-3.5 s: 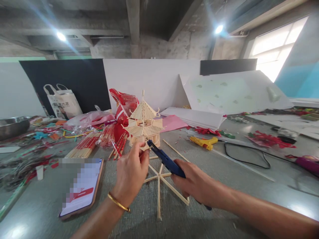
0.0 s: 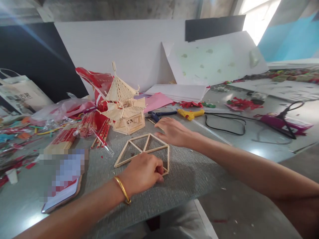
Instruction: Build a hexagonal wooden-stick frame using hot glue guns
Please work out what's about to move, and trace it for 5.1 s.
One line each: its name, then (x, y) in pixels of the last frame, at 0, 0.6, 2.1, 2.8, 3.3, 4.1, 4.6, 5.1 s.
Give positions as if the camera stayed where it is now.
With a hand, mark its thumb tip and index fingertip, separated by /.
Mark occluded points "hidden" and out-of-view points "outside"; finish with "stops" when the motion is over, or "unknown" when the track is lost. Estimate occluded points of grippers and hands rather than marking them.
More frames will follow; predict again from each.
yellow hot glue gun: (189, 114) (189, 114) (189, 114) (189, 114) (187, 115) (181, 118) (179, 136) (178, 138)
short wooden stick: (164, 174) (161, 176) (160, 174) (160, 175) (151, 160) (143, 137) (144, 138) (145, 140)
left hand: (163, 178)/(162, 178) (158, 178)/(159, 179) (153, 173)/(155, 178) (155, 174)/(155, 179) (154, 155)/(153, 158) (142, 141)/(143, 139) (142, 143)/(144, 143) (144, 144)/(145, 145)
right hand: (155, 134)/(156, 130) (168, 173)/(166, 175) (167, 173)/(167, 173) (188, 115)/(183, 113) (189, 117)/(190, 116) (182, 130)/(181, 123) (186, 151)/(181, 141) (184, 153)/(181, 143)

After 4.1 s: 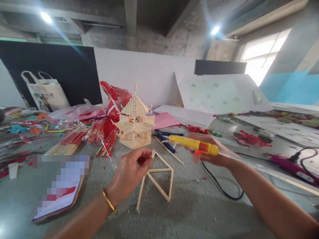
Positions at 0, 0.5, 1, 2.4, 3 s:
yellow hot glue gun: (195, 145) (194, 163) (192, 164) (193, 160) (191, 181)
short wooden stick: (152, 155) (153, 157) (154, 159) (151, 155) (143, 152)
left hand: (152, 159)/(152, 158) (151, 161)/(152, 162) (152, 162)/(153, 164) (152, 157)/(150, 158) (141, 144)/(138, 146)
right hand: (192, 156)/(190, 148) (197, 179)/(190, 167) (194, 181)/(190, 169) (189, 177)/(186, 164) (181, 194)/(185, 178)

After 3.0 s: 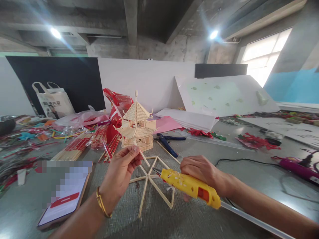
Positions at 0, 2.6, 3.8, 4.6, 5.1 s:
yellow hot glue gun: (190, 187) (200, 146) stops
short wooden stick: (144, 157) (161, 181) (167, 213) (164, 209) (164, 209)
left hand: (141, 149)/(139, 151) (164, 178)/(161, 179) (162, 211)/(160, 218) (160, 207)/(157, 215) (160, 205)/(157, 213)

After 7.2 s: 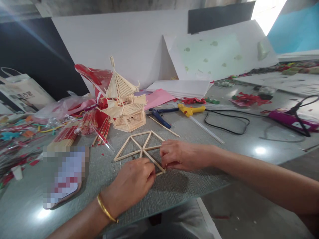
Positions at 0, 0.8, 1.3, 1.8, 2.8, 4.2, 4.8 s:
short wooden stick: (159, 174) (158, 174) (159, 174) (159, 174) (141, 181) (140, 180) (156, 175)
left hand: (153, 173)/(153, 180) (152, 173)/(152, 180) (152, 173)/(153, 180) (153, 174)/(154, 179) (137, 168)/(137, 172) (135, 168)/(137, 171) (149, 175)/(150, 181)
right hand: (165, 167)/(165, 171) (166, 168)/(166, 172) (166, 168)/(166, 171) (166, 167)/(165, 171) (148, 182)/(151, 178) (146, 181)/(148, 179) (168, 168)/(164, 169)

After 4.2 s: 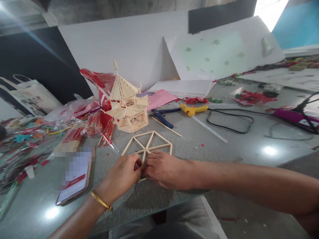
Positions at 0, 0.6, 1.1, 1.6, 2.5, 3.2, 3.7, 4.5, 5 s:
short wooden stick: (144, 179) (159, 174) (159, 173) (158, 172) (151, 175) (148, 176) (142, 179) (141, 180) (153, 176)
left hand: (139, 168)/(141, 170) (153, 174)/(153, 180) (152, 173)/(153, 180) (153, 172)/(153, 179) (141, 161)/(143, 161) (137, 180)/(144, 178) (134, 177)/(140, 181) (133, 177)/(140, 181) (142, 183)/(145, 175)
right hand: (150, 180)/(152, 178) (171, 167)/(167, 168) (167, 169)/(167, 171) (167, 169)/(167, 171) (171, 171)/(167, 171) (156, 175)/(157, 174) (147, 179)/(148, 177) (146, 181)/(148, 179) (165, 158)/(161, 159)

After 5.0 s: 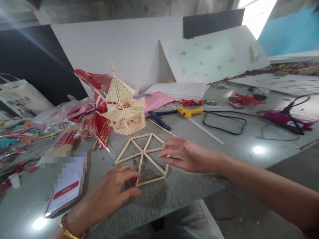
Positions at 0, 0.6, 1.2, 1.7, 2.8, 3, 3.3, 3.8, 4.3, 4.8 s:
short wooden stick: (152, 181) (159, 178) (158, 177) (154, 179) (157, 178) stops
left hand: (140, 188)/(143, 179) (151, 178)/(152, 184) (153, 177)/(153, 184) (146, 176)/(147, 180) (150, 176)/(148, 184) (151, 176)/(148, 184) (150, 176)/(148, 184) (150, 175)/(149, 184) (149, 176)/(149, 183) (147, 175)/(148, 181)
right hand: (163, 162)/(160, 163) (167, 174)/(167, 175) (166, 177)/(165, 175) (166, 178)/(166, 175) (167, 177)/(166, 176) (167, 177)/(166, 176) (167, 178)/(166, 177) (168, 179)/(166, 178) (168, 173)/(166, 175) (169, 169)/(165, 173)

